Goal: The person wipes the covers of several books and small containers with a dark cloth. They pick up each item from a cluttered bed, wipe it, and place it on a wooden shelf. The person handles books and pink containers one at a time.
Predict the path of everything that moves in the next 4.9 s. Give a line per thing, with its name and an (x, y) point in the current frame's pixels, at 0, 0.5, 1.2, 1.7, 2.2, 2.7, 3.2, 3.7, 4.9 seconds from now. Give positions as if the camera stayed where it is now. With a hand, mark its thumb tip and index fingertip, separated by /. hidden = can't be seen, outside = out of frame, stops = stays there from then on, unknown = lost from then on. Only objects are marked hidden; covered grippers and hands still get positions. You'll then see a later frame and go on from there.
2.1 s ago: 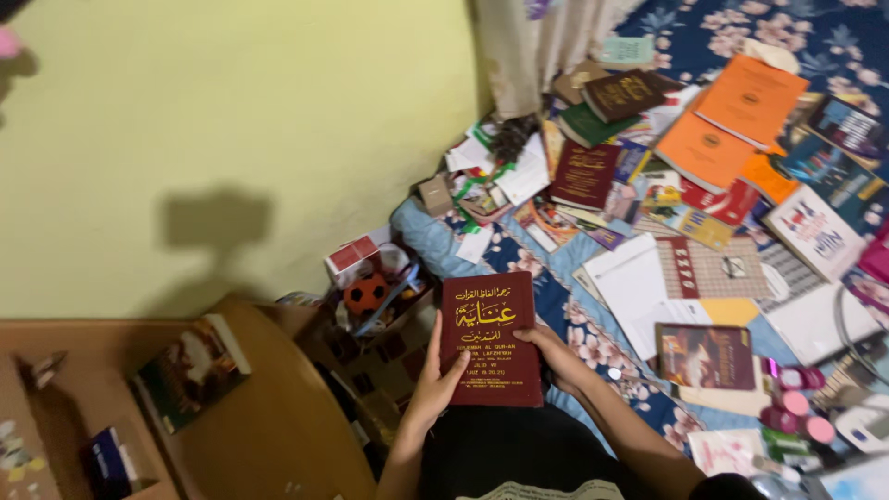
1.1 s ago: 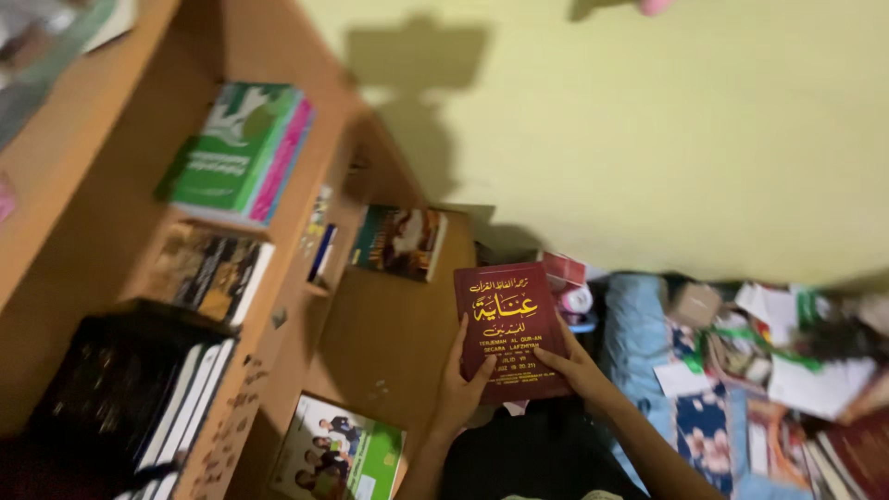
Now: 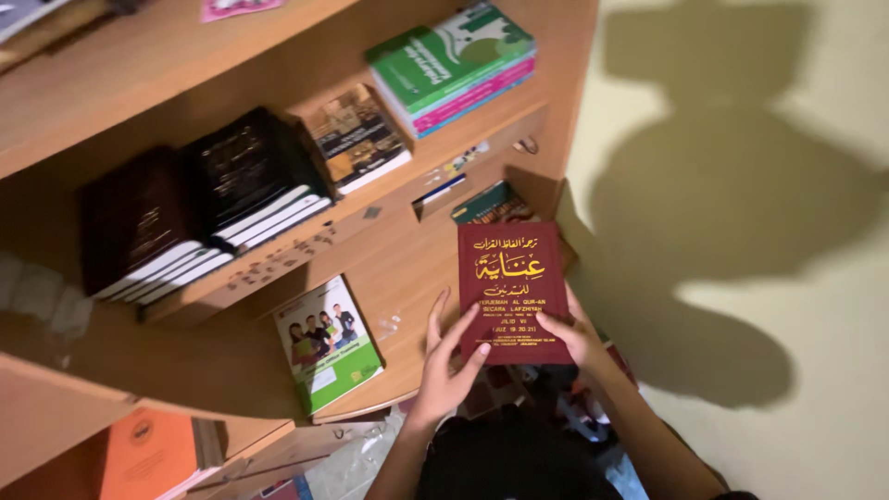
maroon book with gold Arabic lettering: (514, 293) (456, 263) (365, 203) (323, 163) (308, 157) (300, 148) (288, 143) stops
dark cloth: hidden (485, 359) (394, 300) (358, 231) (372, 220) (367, 216) (360, 216) (379, 248) (356, 467)
left hand: (486, 346)/(476, 306) (418, 357)/(411, 327) (307, 330)/(303, 298) (263, 276)/(262, 235) (251, 254)/(254, 216) (254, 221)/(244, 197) (258, 210)/(244, 188) (273, 277)/(260, 258) (344, 485)/(349, 487)
right hand: (537, 314)/(548, 269) (461, 295)/(465, 246) (341, 240)/(335, 192) (291, 186)/(286, 165) (297, 222)/(281, 169) (295, 202)/(286, 158) (283, 194)/(274, 150) (350, 217)/(363, 179) (349, 465)/(318, 461)

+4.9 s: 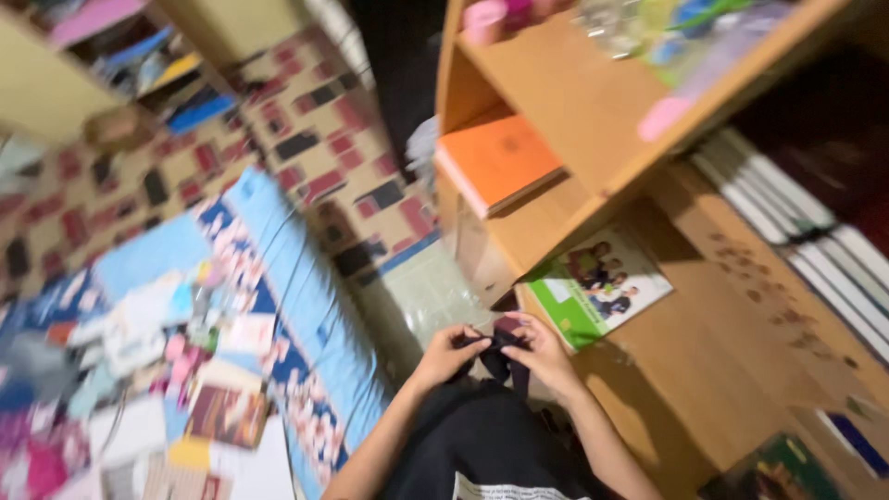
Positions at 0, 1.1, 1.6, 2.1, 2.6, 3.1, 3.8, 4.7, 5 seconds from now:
dark cloth: (501, 356) (409, 389) (342, 393) (268, 390) (227, 382) (216, 411) (219, 411) (128, 461) (146, 492)
magenta jar with white label: hidden (190, 359) (190, 359) (190, 359) (190, 359) (190, 362) (201, 372) (192, 427) (184, 450)
left hand: (484, 343)/(481, 345) (391, 373)/(397, 368) (316, 391)/(322, 387) (240, 418)/(260, 413) (198, 407)/(211, 397) (220, 408)/(208, 415) (211, 426)/(233, 417) (160, 453)/(154, 445) (164, 484)/(176, 467)
right hand: (505, 352)/(505, 319) (398, 369)/(381, 356) (327, 369)/(313, 364) (264, 370)/(250, 369) (210, 352)/(207, 351) (206, 368)/(188, 357) (202, 373)/(202, 371) (214, 433)/(180, 433) (211, 448)/(174, 447)

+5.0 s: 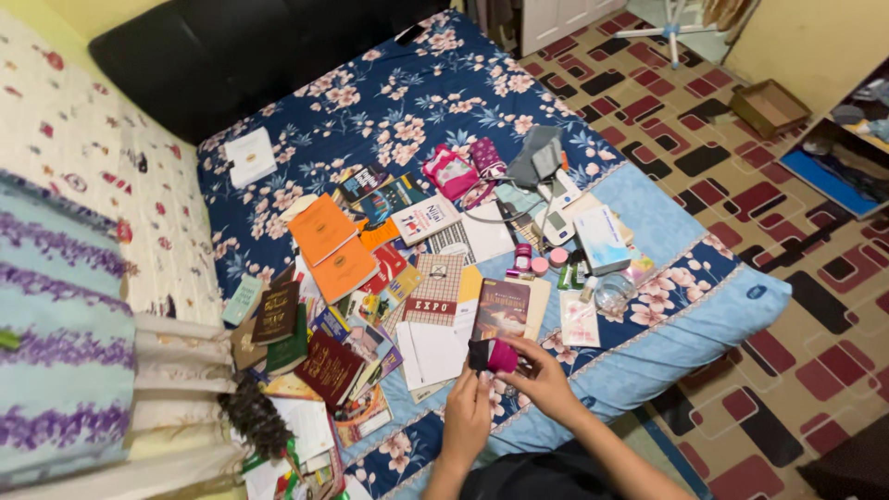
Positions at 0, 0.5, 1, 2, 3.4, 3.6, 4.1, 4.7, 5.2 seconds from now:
dark cloth: (478, 356) (476, 369) (468, 381) (461, 396) (461, 406) (456, 384) (454, 398) (456, 413) (509, 406)
magenta jar with white label: (501, 356) (492, 374) (484, 381) (478, 402) (477, 390) (469, 409) (480, 397) (483, 408) (535, 396)
left hand: (485, 375)/(495, 372) (465, 400)/(467, 376) (460, 398)/(454, 370) (451, 407)/(446, 381) (452, 419)/(459, 395) (443, 413)/(455, 389) (469, 425)/(465, 404) (457, 423)/(467, 415) (516, 450)/(521, 427)
right hand: (502, 379)/(502, 342) (493, 396)/(490, 359) (482, 406)/(479, 366) (474, 424)/(471, 386) (482, 413)/(482, 373) (478, 428)/(474, 393) (482, 422)/(479, 382) (481, 425)/(483, 384) (538, 404)/(523, 383)

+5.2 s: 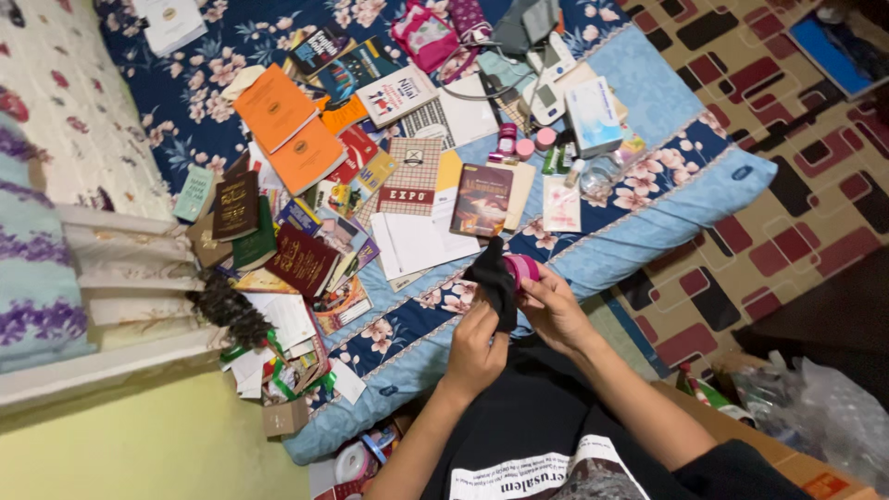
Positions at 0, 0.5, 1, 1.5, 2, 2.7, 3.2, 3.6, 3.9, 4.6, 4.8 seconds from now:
dark cloth: (495, 282) (558, 268) (660, 249) (672, 263) (722, 265) (746, 264) (764, 269) (734, 284) (742, 293) (772, 385) (796, 432)
magenta jar with white label: (521, 272) (589, 257) (671, 267) (702, 272) (719, 278) (747, 286) (768, 274) (784, 285) (810, 308) (824, 426) (836, 478)
left hand: (501, 323)/(508, 301) (566, 293)/(569, 293) (656, 277)/(665, 253) (676, 268)/(683, 265) (698, 293)/(720, 262) (754, 268)/(728, 248) (761, 290)/(765, 264) (728, 272)/(734, 259) (732, 294)/(780, 264) (756, 374)/(833, 389) (786, 426)/(865, 450)
right hand: (523, 279)/(508, 260) (580, 279)/(595, 238) (661, 286)/(670, 242) (689, 300)/(716, 251) (704, 296)/(711, 250) (728, 301)/(760, 270) (788, 292)/(760, 277) (790, 301)/(778, 268) (799, 316)/(820, 296) (794, 415)/(847, 434) (804, 463)/(858, 491)

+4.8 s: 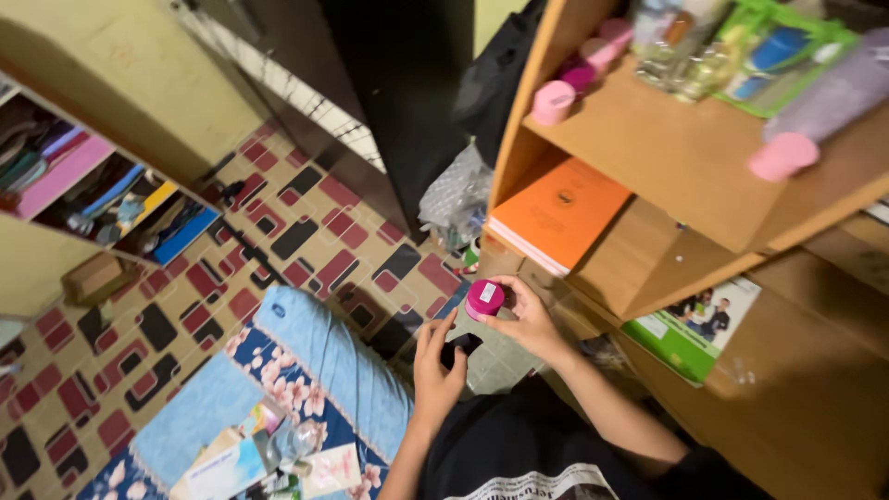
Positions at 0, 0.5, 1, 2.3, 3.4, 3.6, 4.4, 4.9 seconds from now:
dark cloth: (460, 349) (555, 309) (612, 296) (645, 223) (677, 208) (672, 207) stops
magenta jar with white label: (485, 299) (578, 273) (644, 257) (713, 197) (721, 184) (736, 185) (753, 181) (755, 182)
left hand: (459, 350)/(455, 310) (570, 307)/(562, 269) (630, 288)/(628, 246) (680, 208)/(705, 175) (727, 196)/(737, 160) (732, 193)/(757, 154) (721, 180)/(755, 149) (712, 180)/(747, 161)
right hand: (483, 320)/(487, 283) (571, 294)/(584, 258) (631, 282)/(655, 241) (694, 209)/(753, 185) (702, 231)/(754, 210) (705, 235)/(754, 214) (697, 220)/(736, 186) (688, 214)/(745, 183)

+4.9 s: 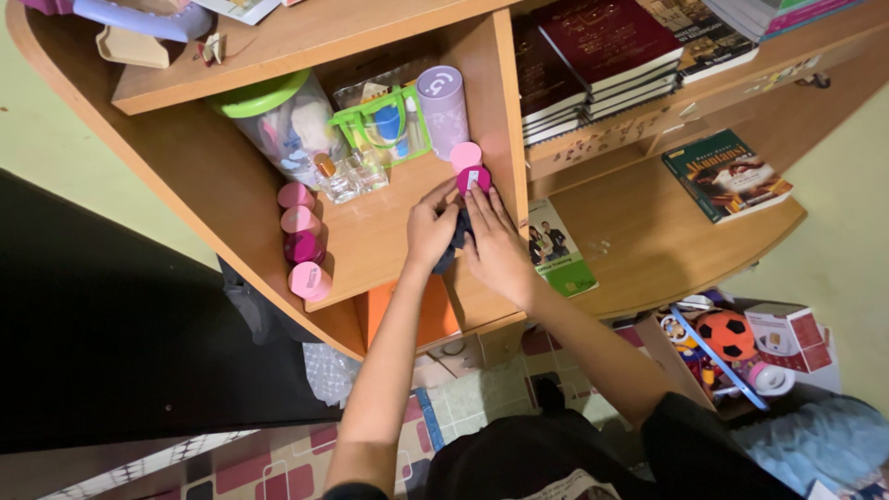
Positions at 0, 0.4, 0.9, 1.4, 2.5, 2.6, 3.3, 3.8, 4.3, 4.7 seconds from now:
dark cloth: (454, 240) (459, 242) (467, 290) (447, 370) (488, 411) (496, 424) outside outside outside outside
left hand: (454, 205)/(455, 176) (461, 209)/(459, 178) (455, 282)/(462, 246) (446, 358)/(435, 340) (471, 437)/(473, 424) (482, 461)/(480, 444) outside outside outside outside
right hand: (469, 238)/(470, 194) (469, 237)/(475, 190) (478, 295)/(481, 264) (453, 338)/(448, 345) (461, 402)/(453, 395) (465, 413)/(454, 411) outside outside outside outside

